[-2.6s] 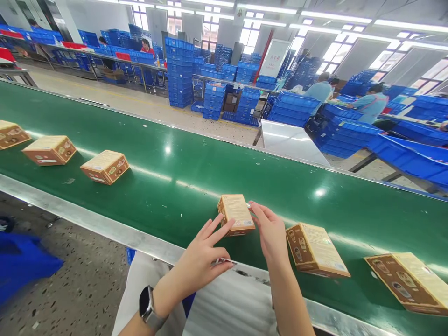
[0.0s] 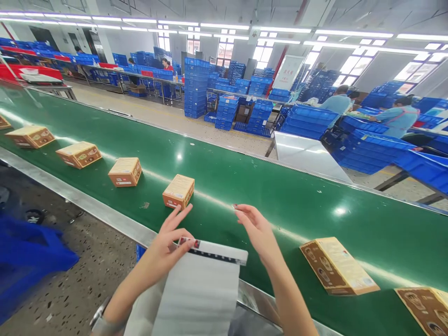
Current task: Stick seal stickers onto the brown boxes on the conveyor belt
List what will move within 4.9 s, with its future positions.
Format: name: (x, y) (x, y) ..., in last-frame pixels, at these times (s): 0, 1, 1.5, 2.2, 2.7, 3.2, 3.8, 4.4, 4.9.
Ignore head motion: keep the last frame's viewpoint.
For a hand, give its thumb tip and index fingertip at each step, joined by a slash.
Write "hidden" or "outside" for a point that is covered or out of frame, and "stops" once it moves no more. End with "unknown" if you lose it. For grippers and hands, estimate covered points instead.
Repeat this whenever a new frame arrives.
nearly empty white sticker sheet: (201, 289) (197, 292) (204, 297) (225, 310) (228, 323) (223, 310) (209, 282) (217, 300) (229, 292)
left hand: (194, 237)/(191, 249) (201, 243)/(195, 256) (212, 253)/(204, 265) (223, 265)/(219, 284) (230, 277)/(218, 295) (210, 268)/(201, 285) (209, 239)/(200, 253) (223, 251)/(212, 263) (219, 250)/(204, 269)
right hand: (237, 210)/(237, 209) (212, 191)/(213, 194) (223, 196)/(225, 199) (237, 268)/(233, 256) (241, 272)/(235, 279) (239, 239)/(239, 246) (213, 191)/(214, 196) (225, 196)/(232, 197) (236, 231)/(233, 229)

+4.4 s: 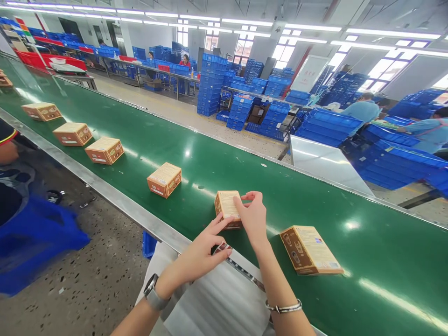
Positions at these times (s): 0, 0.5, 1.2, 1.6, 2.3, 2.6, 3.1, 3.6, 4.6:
nearly empty white sticker sheet: (223, 299) (237, 293) (221, 295) (199, 280) (203, 278) (210, 289) (224, 289) (218, 299) (187, 277)
left hand: (231, 251)/(219, 261) (229, 249)/(211, 266) (218, 251)/(211, 269) (191, 240)/(187, 253) (209, 237)/(208, 251) (215, 244)/(212, 257) (217, 248)/(212, 263) (219, 250)/(209, 267) (190, 227)/(181, 240)
right hand: (237, 196)/(243, 197) (248, 232)/(245, 230) (233, 251)/(226, 258) (212, 191)/(215, 185) (220, 192)/(219, 197) (225, 196)/(227, 201) (241, 219)/(237, 219) (229, 248)/(218, 254) (197, 182)/(198, 186)

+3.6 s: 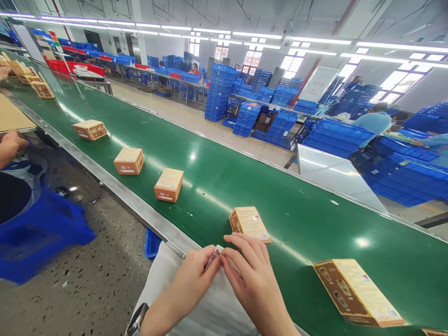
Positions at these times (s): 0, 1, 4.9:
nearly empty white sticker sheet: (221, 303) (189, 279) hidden
left hand: (223, 254)/(212, 270) (194, 229)/(185, 241) unknown
right hand: (233, 253)/(222, 257) (204, 184)/(204, 189) unknown

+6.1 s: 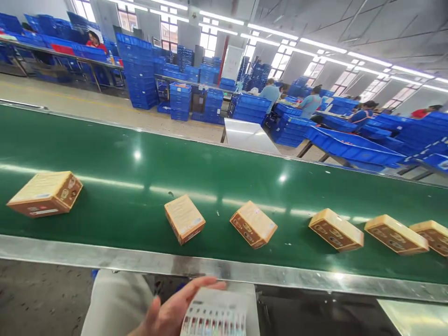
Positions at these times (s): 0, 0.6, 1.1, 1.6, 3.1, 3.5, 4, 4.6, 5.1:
full sheet of holographic stickers: (217, 315) outside (215, 316) (216, 308) (226, 317) (260, 325) (266, 313) (279, 316) (270, 288)
left hand: (158, 294)/(215, 280) outside (228, 315)/(224, 332) (213, 296)/(216, 301) (221, 283)/(221, 299) (263, 302)/(259, 310) (284, 275)/(285, 287) (298, 277)/(299, 287) (261, 259)/(257, 277)

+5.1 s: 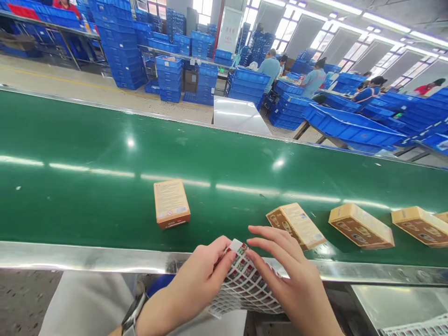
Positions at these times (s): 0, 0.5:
full sheet of holographic stickers: (242, 282) (218, 287)
left hand: (236, 252)/(231, 269) (201, 248)/(202, 263)
right hand: (254, 251)/(249, 248) (234, 220)/(232, 225)

